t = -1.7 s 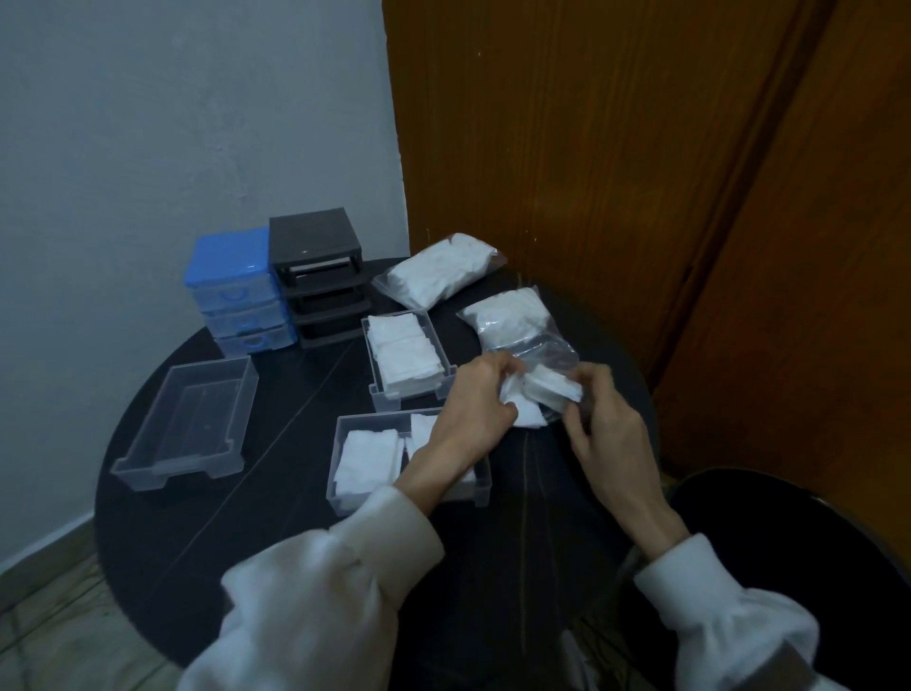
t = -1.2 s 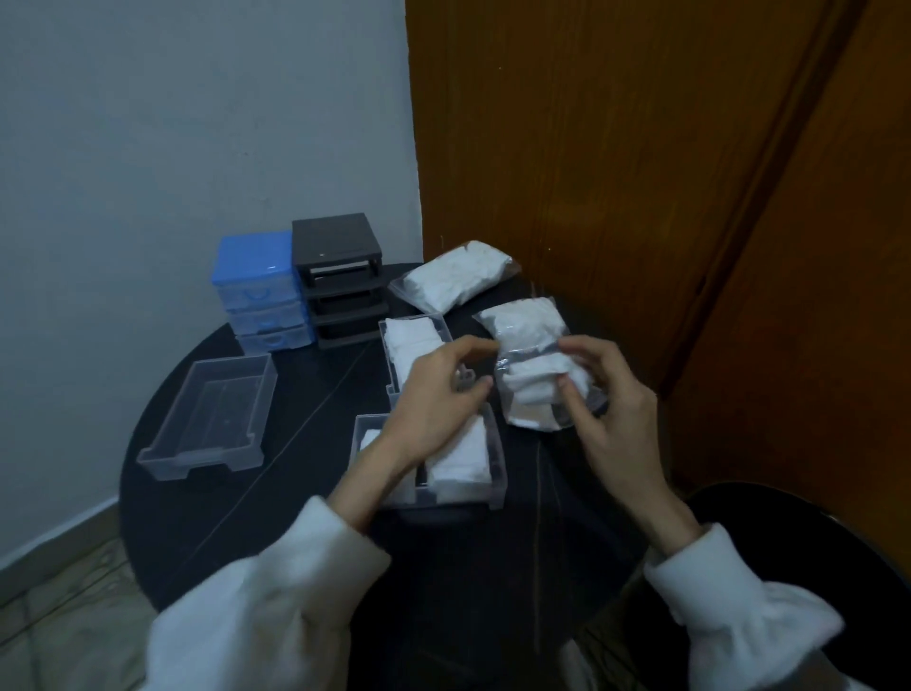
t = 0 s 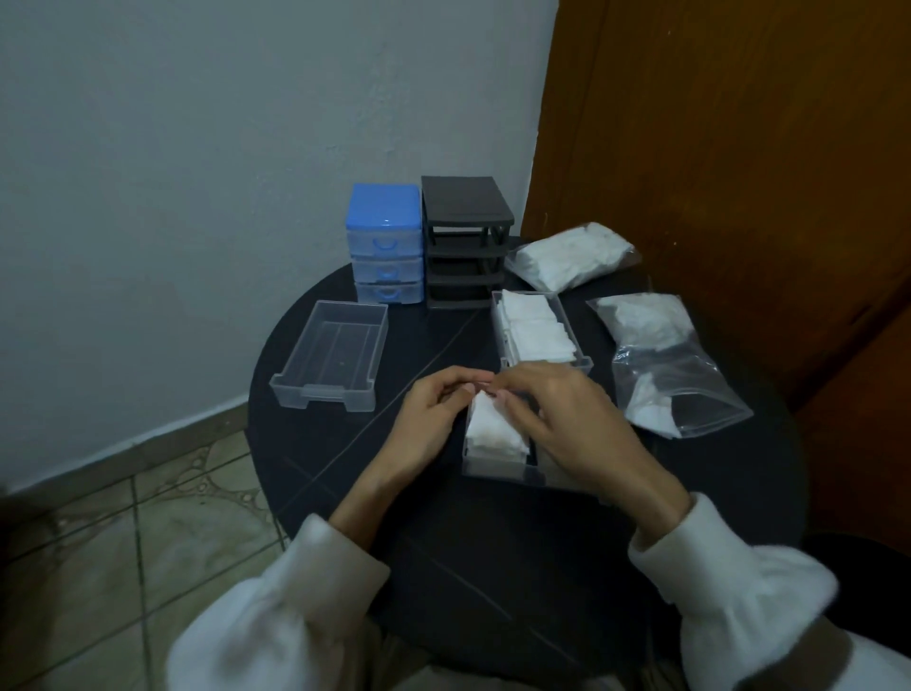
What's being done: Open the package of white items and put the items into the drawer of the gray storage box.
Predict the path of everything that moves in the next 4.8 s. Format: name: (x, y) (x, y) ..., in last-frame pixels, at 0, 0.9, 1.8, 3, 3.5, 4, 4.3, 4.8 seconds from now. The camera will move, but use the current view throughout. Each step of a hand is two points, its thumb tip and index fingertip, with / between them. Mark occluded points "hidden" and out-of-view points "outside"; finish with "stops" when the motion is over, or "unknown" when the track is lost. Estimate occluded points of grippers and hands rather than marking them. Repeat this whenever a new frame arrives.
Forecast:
clear plastic drawer: (524, 442) (543, 439) (538, 440) (538, 440) (538, 440) (536, 443) (539, 440) (544, 439)
clear zip bag of white pads: (662, 359) (662, 359) (662, 359) (678, 349) (672, 356) stops
stack of white cotton pads: (651, 407) (651, 407) (651, 407) (666, 417) (638, 374) (494, 415) (494, 416) (502, 420)
left hand: (468, 384)/(494, 376) (469, 385)/(492, 375) (470, 369)/(495, 354) (641, 390)/(665, 366) (511, 350)/(549, 338) (471, 387)/(492, 373) stops
right hand: (494, 387)/(481, 382) (469, 467)/(484, 421) (551, 442)/(536, 379) (676, 425)/(665, 408) (656, 362)/(653, 345) (507, 394)/(505, 391) (513, 393)/(492, 393) (481, 457)/(491, 431)

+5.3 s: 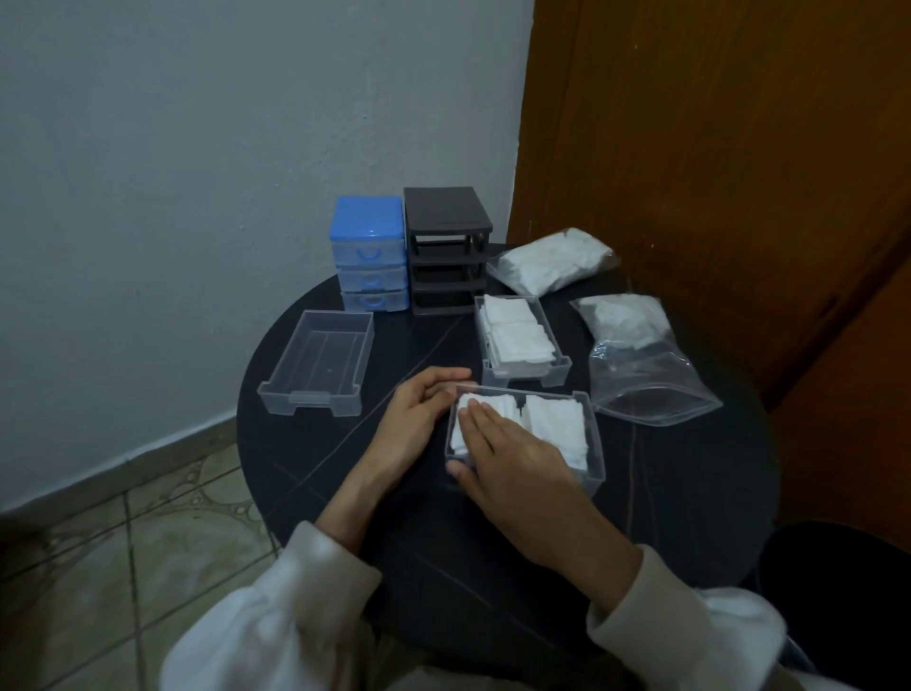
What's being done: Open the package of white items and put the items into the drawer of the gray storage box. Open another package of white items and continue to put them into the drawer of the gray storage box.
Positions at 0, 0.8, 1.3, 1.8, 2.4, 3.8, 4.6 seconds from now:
clear plastic drawer: (524, 437) (519, 432) (472, 426) (466, 411) (447, 379) (441, 339) (441, 339)
clear zip bag of white pads: (638, 355) (638, 355) (638, 355) (638, 355) (645, 351) (625, 389) (643, 465)
stack of white cotton pads: (481, 420) (447, 306) stops
left hand: (451, 391)/(470, 375) (504, 420)/(507, 367) (481, 392)/(472, 357) (457, 364)/(452, 321) (461, 365)/(440, 325) (535, 310)/(544, 283) (617, 388)/(634, 379)
right hand: (450, 456)/(464, 426) (528, 433)/(533, 419) (506, 451)/(510, 396) (544, 405)/(533, 357) (590, 358)/(604, 317) (623, 349)/(648, 312) (663, 401)/(654, 379)

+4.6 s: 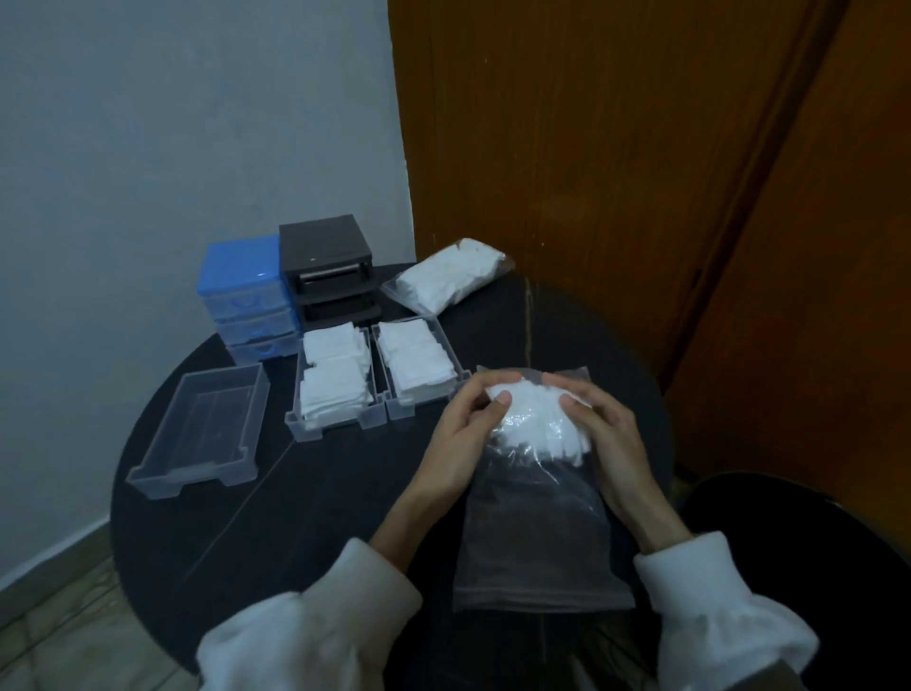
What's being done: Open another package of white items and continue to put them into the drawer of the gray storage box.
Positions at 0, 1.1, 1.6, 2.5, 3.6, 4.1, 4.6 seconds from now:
clear zip bag of white pads: (541, 470) (534, 444) (526, 440) (531, 474) (540, 437) (535, 418) (561, 406)
left hand: (508, 397)/(523, 384) (504, 401)/(488, 344) (493, 399)/(507, 382) (497, 399)/(515, 404) (519, 412)/(522, 413) (506, 389)/(515, 389) (537, 393)/(531, 392)
right hand: (556, 399)/(543, 380) (559, 398)/(571, 372) (555, 403)/(546, 382) (562, 394)/(549, 406) (565, 391)/(556, 396) (582, 387)/(566, 375) (598, 403)/(602, 405)

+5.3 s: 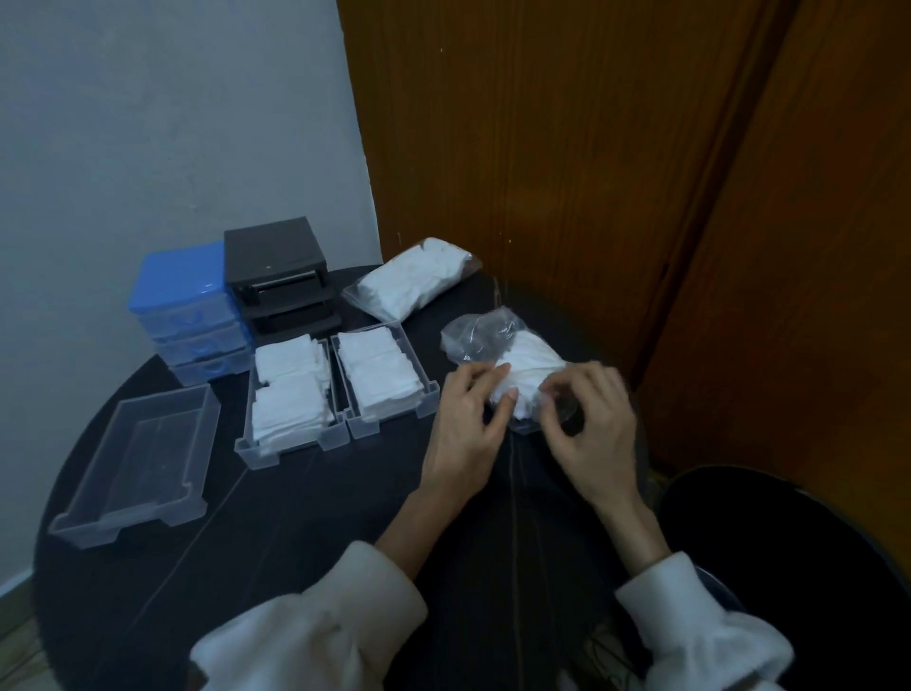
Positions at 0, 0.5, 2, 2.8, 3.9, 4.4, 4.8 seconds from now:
clear plastic drawer: (141, 463) (141, 463) (141, 463) (155, 462) (315, 532) (405, 491) (412, 487)
stack of white cotton pads: hidden (523, 393) (522, 381) (226, 454) (344, 507) (441, 480) (444, 477)
left hand: (513, 385)/(508, 360) (498, 382)/(503, 365) (450, 393)/(457, 359) (110, 445)/(121, 409) (243, 485)/(251, 493) (322, 466)/(322, 466) (334, 447)/(326, 435)
right hand: (545, 393)/(545, 388) (520, 421)/(528, 407) (520, 371)/(523, 370) (223, 450)/(199, 441) (316, 485)/(294, 503) (417, 458)/(390, 484) (437, 444)/(418, 448)

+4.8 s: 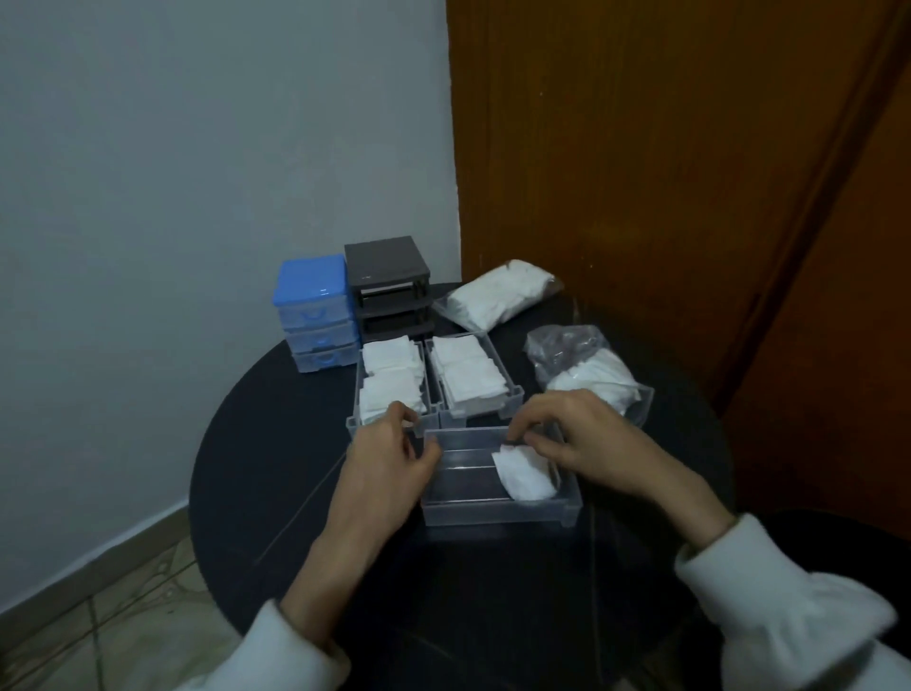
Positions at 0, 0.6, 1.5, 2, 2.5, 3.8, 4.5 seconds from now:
stack of white cotton pads: hidden hidden hidden hidden (595, 399) (500, 421) (460, 479)
left hand: (433, 430)/(426, 419) (586, 401)/(602, 364) (568, 395)/(582, 366) (568, 396)/(582, 366) (566, 397)/(579, 365) (432, 422)/(456, 403) (427, 439)/(454, 427)
right hand: (523, 439)/(505, 440) (598, 427)/(593, 405) (598, 426)/(606, 407) (590, 421)/(598, 409) (591, 422)/(598, 401) (498, 410)/(510, 397) (451, 464)/(440, 459)

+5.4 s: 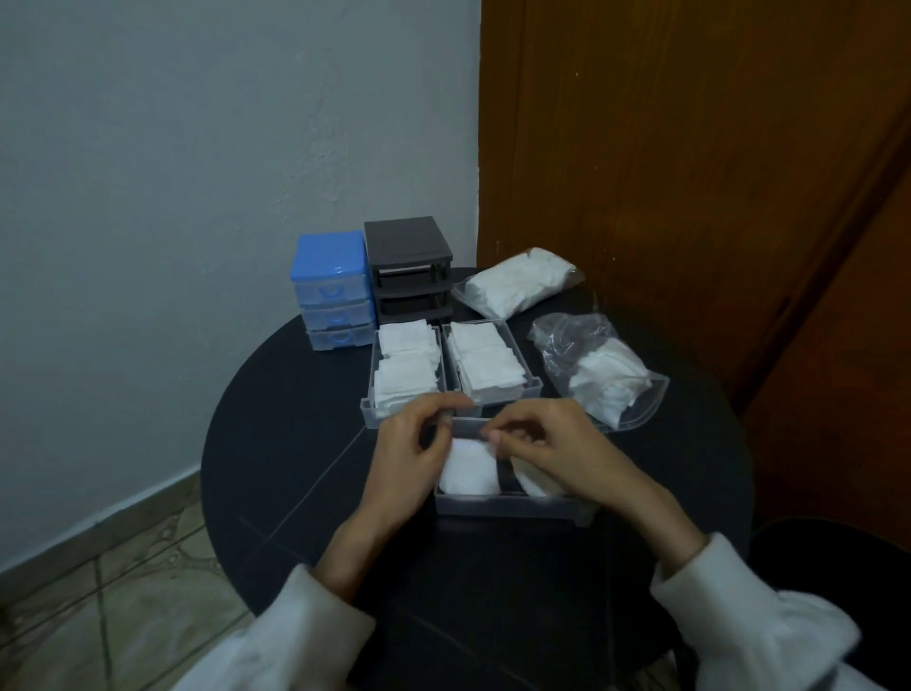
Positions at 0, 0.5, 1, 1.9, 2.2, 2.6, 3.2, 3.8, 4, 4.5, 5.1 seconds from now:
stack of white cotton pads: hidden hidden (606, 391) (633, 407) (649, 397) (563, 436) (535, 461) (534, 468) (532, 469) (532, 471) (543, 473)
left hand: (445, 415)/(473, 399) (588, 382)/(601, 351) (589, 393)/(602, 358) (587, 394)/(600, 355) (582, 392)/(601, 339) (464, 419)/(494, 394) (454, 425)/(481, 407) (454, 425)/(480, 408) (454, 426)/(479, 406) (457, 426)/(481, 407) (458, 415)/(487, 397)
right hand: (487, 435)/(478, 434) (622, 417)/(630, 395) (599, 401)/(612, 388) (638, 415)/(648, 409) (655, 385)/(657, 369) (560, 418)/(566, 414) (530, 441)/(517, 439) (524, 452)/(502, 452) (532, 448)/(511, 449) (509, 472)/(510, 433) (548, 431)/(536, 430)

